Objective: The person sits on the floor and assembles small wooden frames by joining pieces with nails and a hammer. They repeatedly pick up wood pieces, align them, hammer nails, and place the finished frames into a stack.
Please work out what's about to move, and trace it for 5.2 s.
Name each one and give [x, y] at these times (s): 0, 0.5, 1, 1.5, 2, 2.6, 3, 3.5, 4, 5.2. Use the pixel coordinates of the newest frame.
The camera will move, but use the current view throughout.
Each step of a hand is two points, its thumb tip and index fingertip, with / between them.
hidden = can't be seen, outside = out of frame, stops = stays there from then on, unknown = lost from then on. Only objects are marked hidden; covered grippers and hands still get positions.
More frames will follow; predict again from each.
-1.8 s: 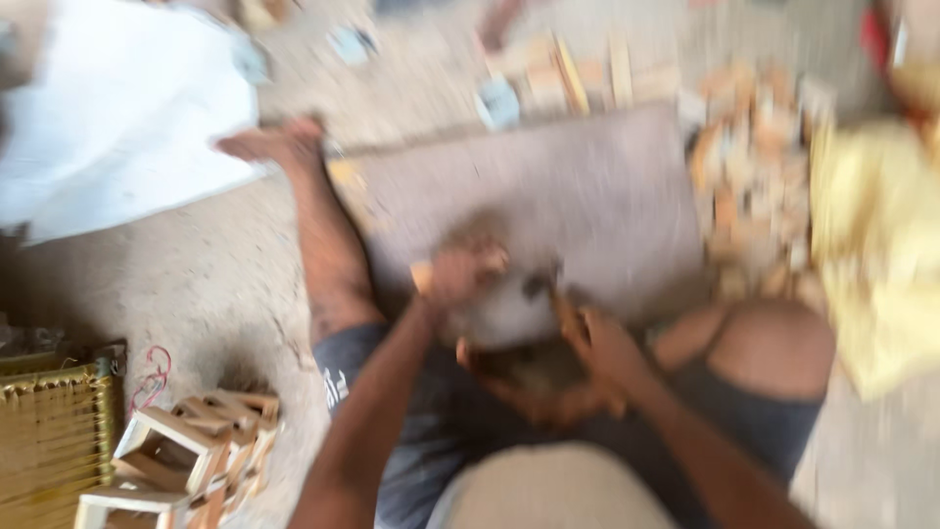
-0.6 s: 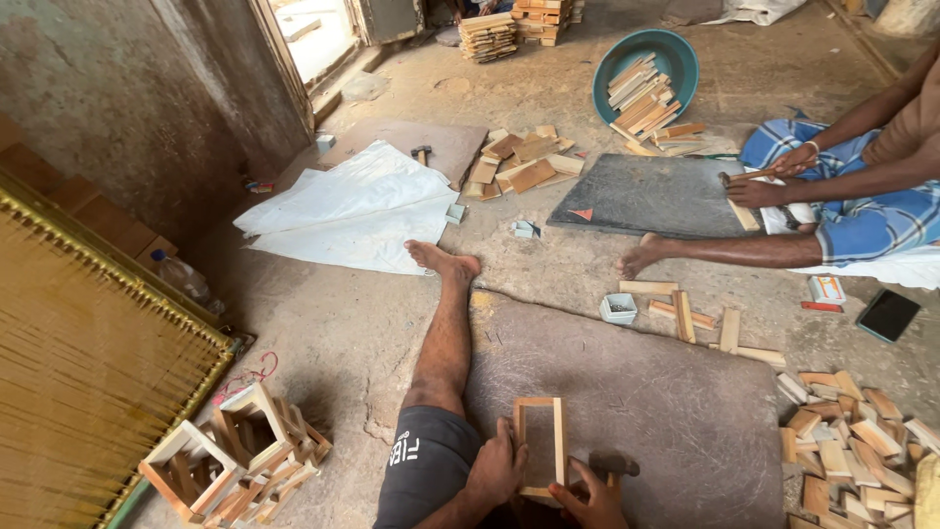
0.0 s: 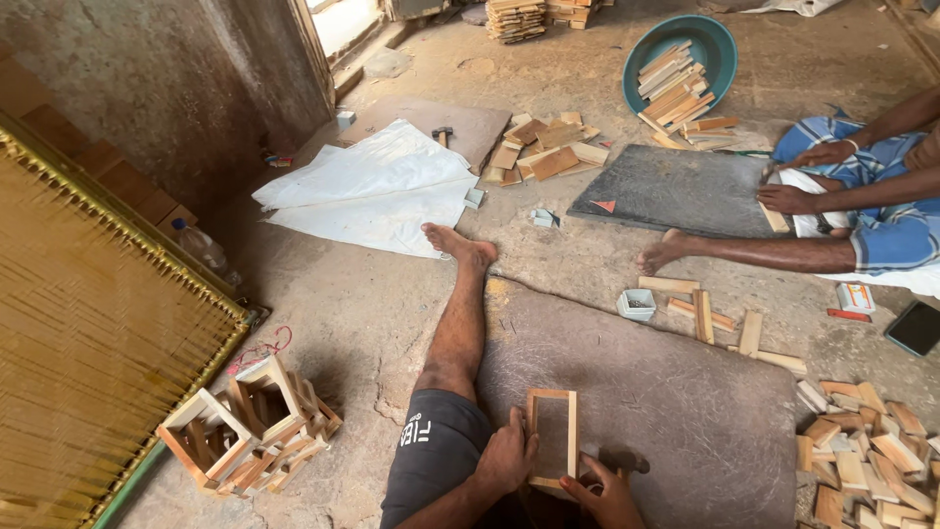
rectangular wooden frame: [552, 439] [553, 439] [550, 430] [299, 353] [256, 366] [261, 360] stops
long wooden slat: [702, 316] [702, 316] [702, 316] [702, 316] [702, 316] [702, 316] [702, 316] [702, 316] [715, 294] [502, 373]
left hand: [534, 436]/[517, 414] [537, 434]/[523, 415] [533, 427]/[517, 408] [296, 357]/[280, 353] [243, 375]/[197, 387] [256, 357]/[193, 366] [475, 333]/[465, 338] [532, 418]/[541, 401] [547, 398]/[553, 384] [508, 350]/[521, 358]
right hand: [562, 477]/[578, 460] [561, 475]/[575, 461] [560, 468]/[574, 452] [577, 473]/[578, 458] [567, 473]/[568, 457] [522, 522]/[521, 517] outside [587, 514]/[575, 514] [711, 308]/[722, 313] [880, 463]/[861, 467]

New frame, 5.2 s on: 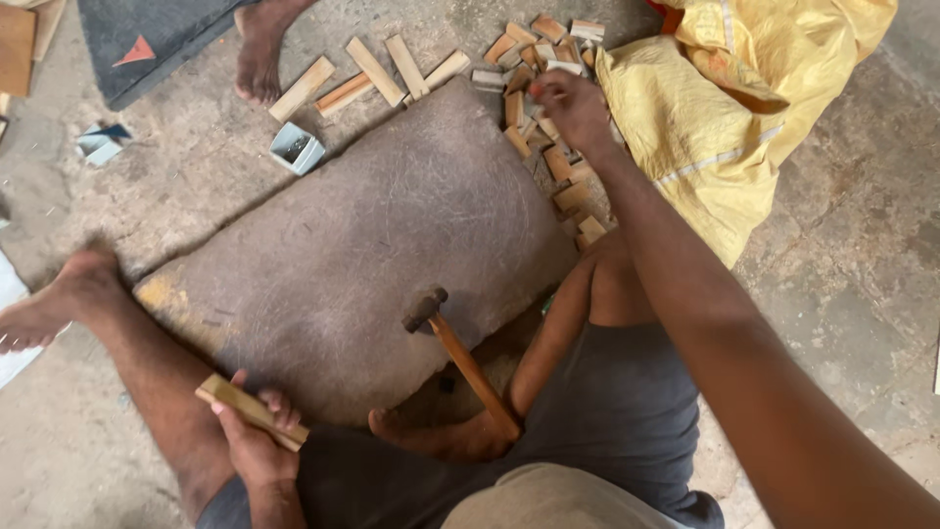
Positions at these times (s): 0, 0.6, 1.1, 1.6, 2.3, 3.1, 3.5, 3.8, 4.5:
hammer with wooden handle: [460, 357] [460, 357] [460, 357] [460, 357] [460, 357] [460, 357] [460, 357] [443, 345] [407, 351]
long wooden slat: [253, 411] [272, 374] [257, 364] [247, 409] [239, 370] [319, 357] [326, 355] [326, 358] [323, 367]
short wooden block: [546, 91] [519, 93] [493, 109] [454, 214] [341, 342] [340, 347] [344, 347] [347, 347] hidden
left hand: [223, 397]/[249, 373] [234, 366]/[279, 345] [217, 353]/[259, 317] [225, 383]/[250, 354] [282, 349]/[261, 327] [348, 360]/[330, 337] [351, 357]/[331, 336] stops
right hand: [535, 99]/[530, 113] [528, 92]/[519, 96] [498, 116]/[490, 107] [450, 232]/[441, 212] [345, 356]/[329, 328] [354, 359]/[339, 333] [409, 332]/[420, 299] [447, 372]/[453, 352] [442, 365]/[446, 352]

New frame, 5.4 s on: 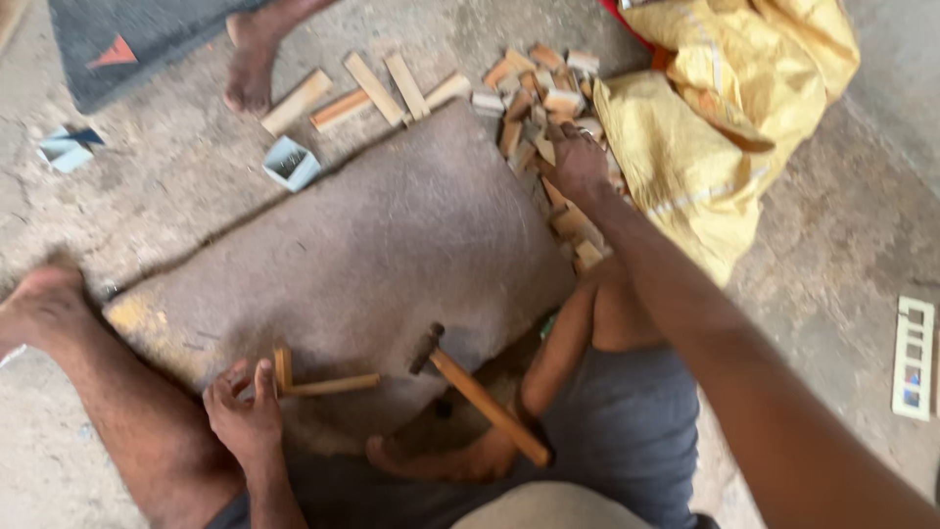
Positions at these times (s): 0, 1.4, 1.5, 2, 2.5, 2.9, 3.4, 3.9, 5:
hammer with wooden handle: [470, 389] [470, 389] [470, 389] [470, 389] [470, 389] [470, 389] [456, 382] [406, 393] [474, 388]
long wooden slat: [331, 386] [247, 393] [241, 392] [334, 369] [330, 388] [325, 389] [334, 379] [345, 374] [363, 366]
short wooden block: [282, 370] [306, 417] [301, 421] [245, 443] [258, 453] [254, 453] [260, 448] [275, 446] [316, 397]
short pale wooden block: hidden [447, 265] [450, 274] [351, 365] [345, 374] [344, 374] [345, 371] hidden [393, 338]
left hand: [269, 361]/[245, 366] [198, 403]/[205, 359] [178, 406]/[192, 361] [336, 380]/[312, 352] [351, 390]/[330, 365] [350, 387]/[328, 364] [351, 376]/[331, 360] [358, 387]/[332, 366] [328, 404]/[318, 369]
right hand: [535, 171]/[550, 141] [456, 287]/[434, 259] [451, 297]/[430, 270] [364, 375]/[335, 357] [353, 379]/[336, 361] [348, 380]/[336, 360] [453, 401]/[462, 386] [421, 407]/[417, 375] [419, 100]/[435, 82]

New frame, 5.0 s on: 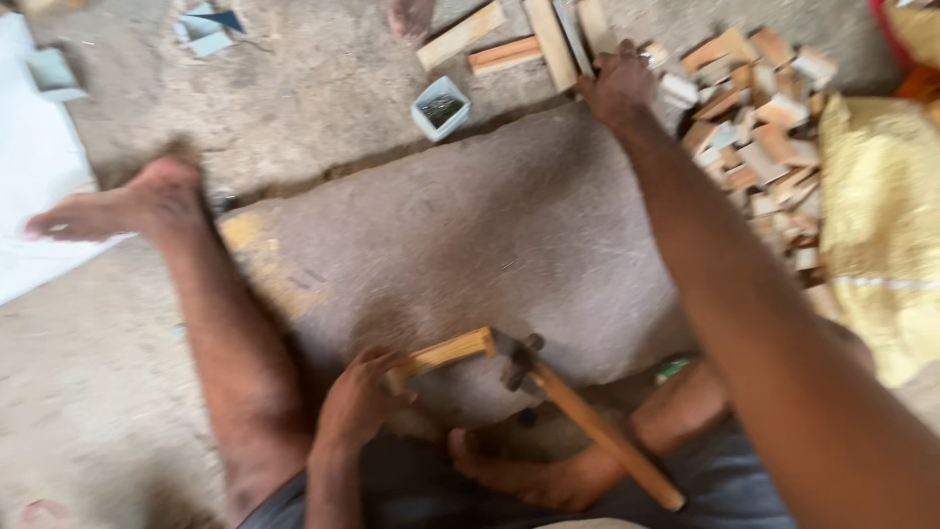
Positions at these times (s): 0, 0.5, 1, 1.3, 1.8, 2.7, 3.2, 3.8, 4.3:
hammer with wooden handle: [580, 411] [580, 411] [580, 411] [580, 411] [580, 411] [533, 411] [546, 382] [572, 382] [544, 400]
short pale wooden block: [488, 342] [475, 380] [475, 380] hidden hidden hidden hidden hidden hidden
long wooden slat with whitish edge: [573, 40] [674, 253] [401, 391] [444, 383] [450, 378] [456, 364] [463, 377] [439, 406] [446, 367]
left hand: [410, 395]/[406, 353] [354, 344]/[350, 323] [436, 398]/[413, 361] [469, 397]/[453, 361] [469, 385]/[459, 354] [478, 382]/[455, 342] [481, 390]/[461, 331] [439, 403]/[413, 373] [463, 382]/[453, 350]
right hand: [586, 74]/[611, 55] [680, 317]/[661, 316] [529, 423]/[523, 399] [521, 426]/[516, 397] [483, 448]/[476, 432] [556, 456]/[564, 427] [555, 434]/[565, 411] [559, 414]/[568, 412] [540, 435]/[541, 424]

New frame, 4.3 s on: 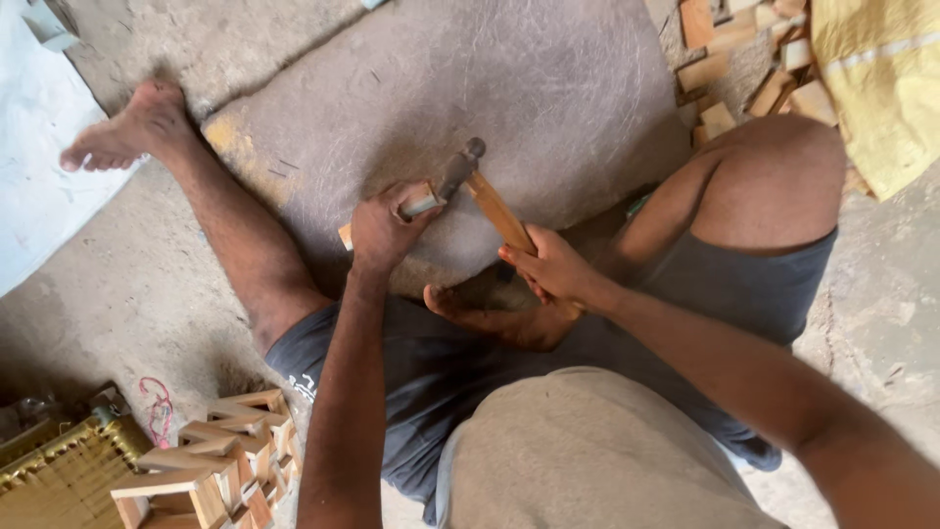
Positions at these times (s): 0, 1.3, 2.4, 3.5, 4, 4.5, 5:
hammer with wooden handle: [502, 220] [502, 204] [529, 265] stops
long wooden slat: hidden hidden [476, 239] hidden outside stops
long wooden slat with whitish edge: [417, 206] [438, 214] [411, 277] outside outside stops
left hand: [434, 219]/[422, 191] [453, 216]/[431, 184] [420, 243]/[377, 202] outside [155, 518]/[153, 518] [381, 267]/[376, 246] [380, 254]/[382, 242]
right hand: [498, 249]/[507, 250] [516, 238]/[524, 213] [491, 307]/[476, 259] [496, 252]/[485, 221] [478, 259]/[479, 241] [430, 339]/[413, 315] [449, 306]/[455, 289]

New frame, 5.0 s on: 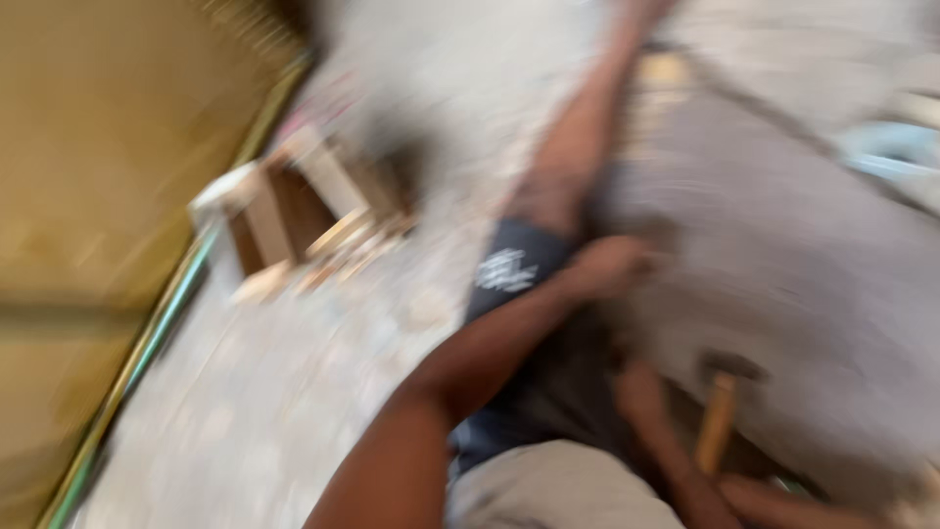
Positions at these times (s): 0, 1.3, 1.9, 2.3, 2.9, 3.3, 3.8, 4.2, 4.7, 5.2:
long pale wooden slat: hidden outside outside outside outside outside outside outside [724, 332] [667, 230]
left hand: [649, 275]/[658, 271] [638, 271]/[642, 263] [644, 281]/[649, 269] [656, 282]/[660, 269] [651, 279]/[654, 266] [649, 267]/[655, 249] [654, 273]/[655, 260] [661, 269]/[663, 254] [715, 355]/[736, 333] [677, 200]/[680, 198]
right hand: [615, 354]/[624, 347] [594, 337]/[598, 344] [601, 370]/[605, 357] [601, 370]/[602, 347] [599, 363]/[597, 333] [651, 375]/[644, 354] outside outside [929, 443]/[896, 441] outside

